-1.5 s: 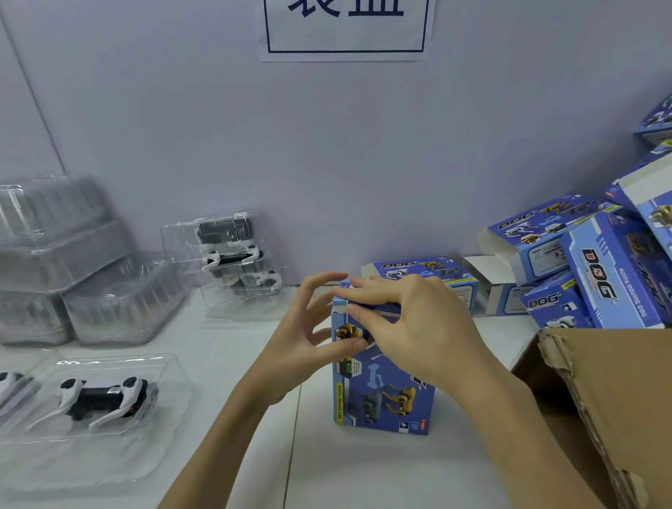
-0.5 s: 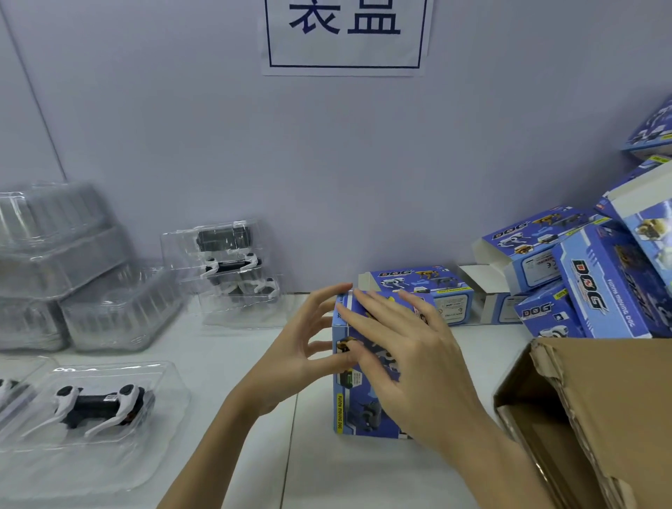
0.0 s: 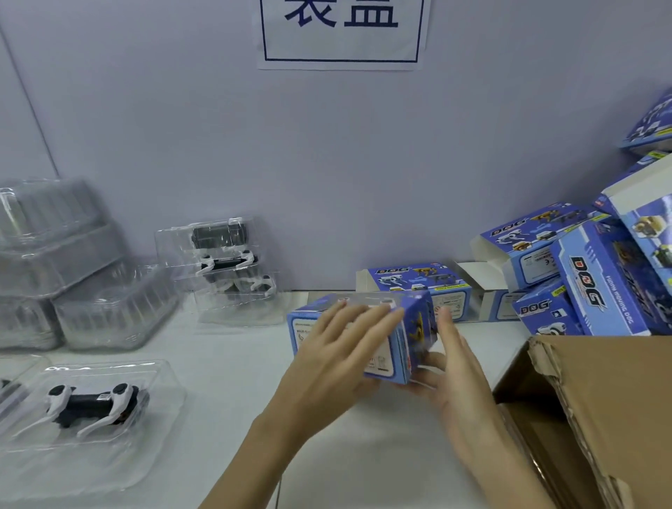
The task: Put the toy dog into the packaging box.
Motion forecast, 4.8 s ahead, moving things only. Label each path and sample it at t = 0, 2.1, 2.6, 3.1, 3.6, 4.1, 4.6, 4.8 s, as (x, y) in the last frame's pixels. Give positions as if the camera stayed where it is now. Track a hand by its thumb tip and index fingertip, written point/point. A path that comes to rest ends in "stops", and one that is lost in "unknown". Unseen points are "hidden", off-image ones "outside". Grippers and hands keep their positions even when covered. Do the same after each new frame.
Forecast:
blue DOG toy box: hidden (349, 285) (348, 298) (335, 328) (365, 347) (401, 297) (373, 329) (369, 329)
left hand: (377, 368)/(396, 308) (297, 314)/(309, 322) (282, 302)/(297, 298) (264, 315)/(280, 311) (288, 285)/(288, 272) (305, 304)/(295, 290) (234, 349)/(190, 311) (205, 378)/(149, 346)
right hand: (436, 309)/(415, 316) (640, 302)/(587, 286) (381, 363)/(434, 279) (360, 382)/(405, 282) (401, 368)/(427, 319) (390, 350)/(410, 322) (380, 373)/(394, 332) (377, 369)/(400, 321)

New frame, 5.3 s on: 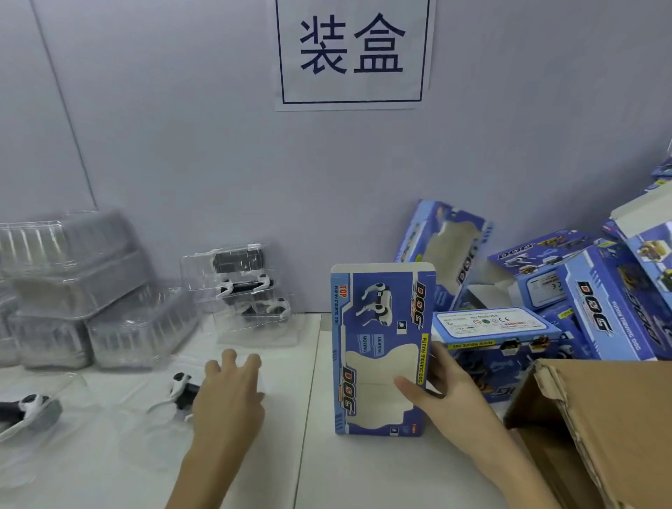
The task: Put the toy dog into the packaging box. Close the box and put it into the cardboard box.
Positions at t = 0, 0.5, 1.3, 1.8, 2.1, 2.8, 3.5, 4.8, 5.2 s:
blue DOG toy box: (382, 352) (381, 349) (398, 346) (398, 346) (398, 346) (398, 346) (398, 346) (367, 386) (368, 386)
toy dog in clear tray: (194, 399) (240, 392) (257, 339) (279, 345) (290, 341) (238, 322) (295, 205) (383, 243) (354, 266)
left hand: (261, 385)/(258, 356) (298, 396)/(278, 351) (223, 310)/(210, 301) (234, 312)/(249, 314) (288, 360)/(250, 283) (241, 378)/(221, 293) (327, 346)/(275, 321) (342, 397)/(314, 322) (342, 372)/(315, 322)
right hand: (394, 380)/(407, 339) (393, 375)/(412, 335) (273, 426)/(323, 333) (268, 362)/(306, 323) (284, 329)/(316, 312) (241, 368)/(224, 274) (285, 242)/(307, 218) (376, 250)/(358, 258) (372, 309)/(352, 271)

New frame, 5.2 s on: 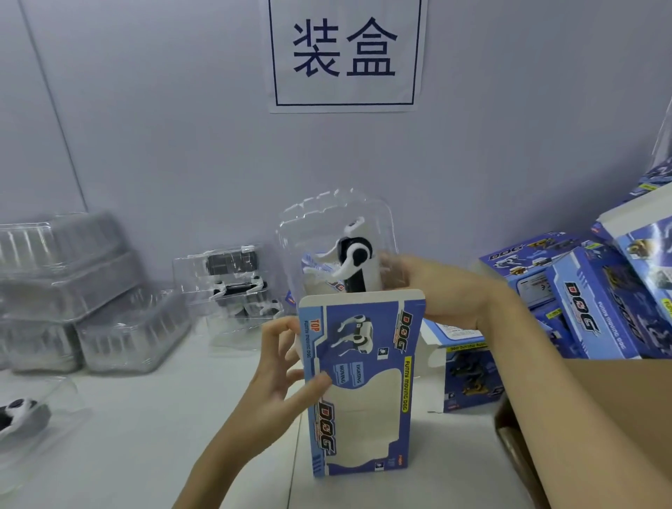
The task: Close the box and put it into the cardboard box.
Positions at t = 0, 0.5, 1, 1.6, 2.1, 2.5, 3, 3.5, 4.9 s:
blue DOG toy box: (360, 386) (362, 384) (360, 384) (349, 393) (365, 389) (370, 400) stops
toy dog in clear tray: (344, 268) (372, 277) (361, 415) (349, 336) (363, 341) (360, 351) (364, 357) (363, 356) hidden
left hand: (334, 373)/(308, 323) (322, 350)/(310, 305) (322, 351)/(314, 309) (315, 354)/(328, 310) (344, 360)/(288, 304) (354, 376)/(338, 320) (352, 375)/(350, 355) (356, 365)/(308, 307) (346, 364)/(342, 355)
right hand: (364, 311)/(345, 272) (428, 272)/(373, 286) (375, 365)/(405, 313) (372, 376)/(408, 321) (388, 374)/(424, 311) (409, 357)/(414, 316) (416, 354)/(397, 327) (411, 344)/(394, 334) (398, 360)/(399, 335)

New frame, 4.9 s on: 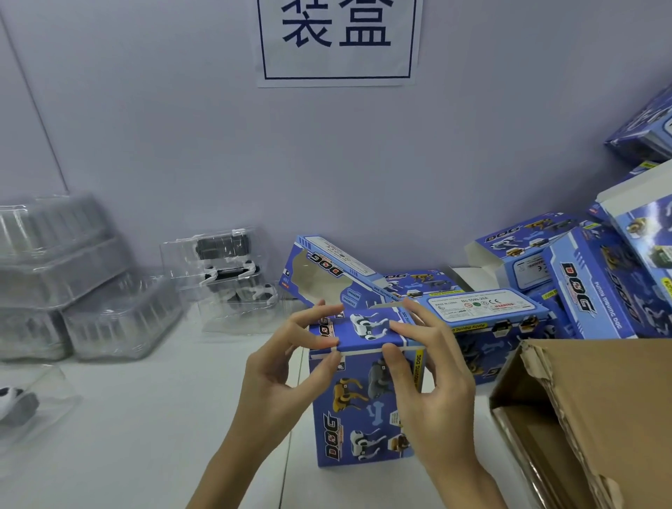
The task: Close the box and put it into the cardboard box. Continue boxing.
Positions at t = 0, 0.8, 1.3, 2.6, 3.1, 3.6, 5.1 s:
blue DOG toy box: (364, 388) (362, 386) (348, 377) (342, 364) hidden hidden hidden
blue DOG toy box: (485, 331) (485, 331) (485, 331) (485, 331) (485, 331) (485, 331) (351, 372)
left hand: (339, 348)/(335, 339) (358, 369)/(336, 311) (333, 375)/(310, 310) (290, 344)/(297, 298) (258, 306)/(303, 308) (306, 325)/(336, 354) (344, 340)/(335, 319)
right hand: (393, 343)/(394, 318) (376, 349)/(372, 328) (427, 322)/(413, 316) (395, 354)/(395, 316) unknown

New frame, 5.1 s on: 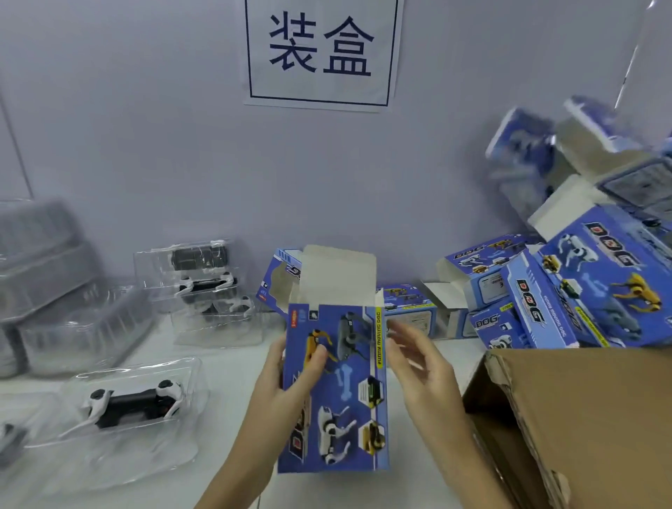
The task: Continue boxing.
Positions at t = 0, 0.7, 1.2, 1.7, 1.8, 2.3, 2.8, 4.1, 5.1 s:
blue DOG toy box: (336, 378) (340, 370) (330, 357) (346, 364) (352, 360) (349, 363) (351, 359) (378, 362) (348, 366)
toy dog in clear tray: (131, 407) (131, 407) (131, 407) (131, 407) (131, 407) (132, 400) (197, 353) (295, 196) (363, 247)
left hand: (325, 351)/(315, 331) (317, 360)/(290, 319) (357, 389)/(310, 345) (337, 396)/(321, 347) (338, 389)/(319, 339) (223, 369)/(159, 350) (235, 360)/(230, 319) (385, 398)/(325, 318) (334, 375)/(291, 315)
right hand: (389, 343)/(385, 323) (370, 368)/(370, 360) (376, 364)/(355, 376) (360, 368)/(374, 338) (358, 373)/(377, 339) (359, 384)/(380, 338) (361, 375)/(403, 315) (288, 143)/(310, 142) (356, 214)/(354, 202)

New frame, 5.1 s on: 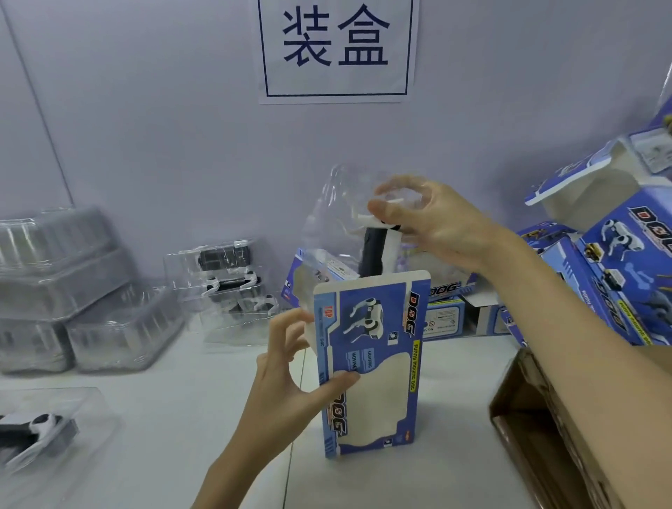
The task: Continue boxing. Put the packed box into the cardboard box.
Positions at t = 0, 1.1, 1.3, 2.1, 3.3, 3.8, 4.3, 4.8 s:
blue DOG toy box: (370, 365) (363, 368) (360, 367) (370, 369) (362, 370) (360, 372) (354, 373) (378, 363)
toy dog in clear tray: (373, 241) (397, 265) (389, 267) (395, 264) (366, 391) (360, 404) (364, 399) (372, 327)
left hand: (355, 374)/(311, 313) (350, 367)/(326, 306) (346, 368)/(328, 313) (350, 352)/(316, 291) (342, 352)/(311, 295) (343, 354)/(342, 319) (321, 347)/(354, 328) (346, 356)/(300, 313)
right hand: (373, 208)/(372, 196) (411, 286)/(393, 283) (411, 287)/(392, 272) (443, 266)/(408, 261) (424, 313)/(415, 271) (381, 348)/(387, 311) (387, 349)/(404, 315) (376, 356)/(429, 294)

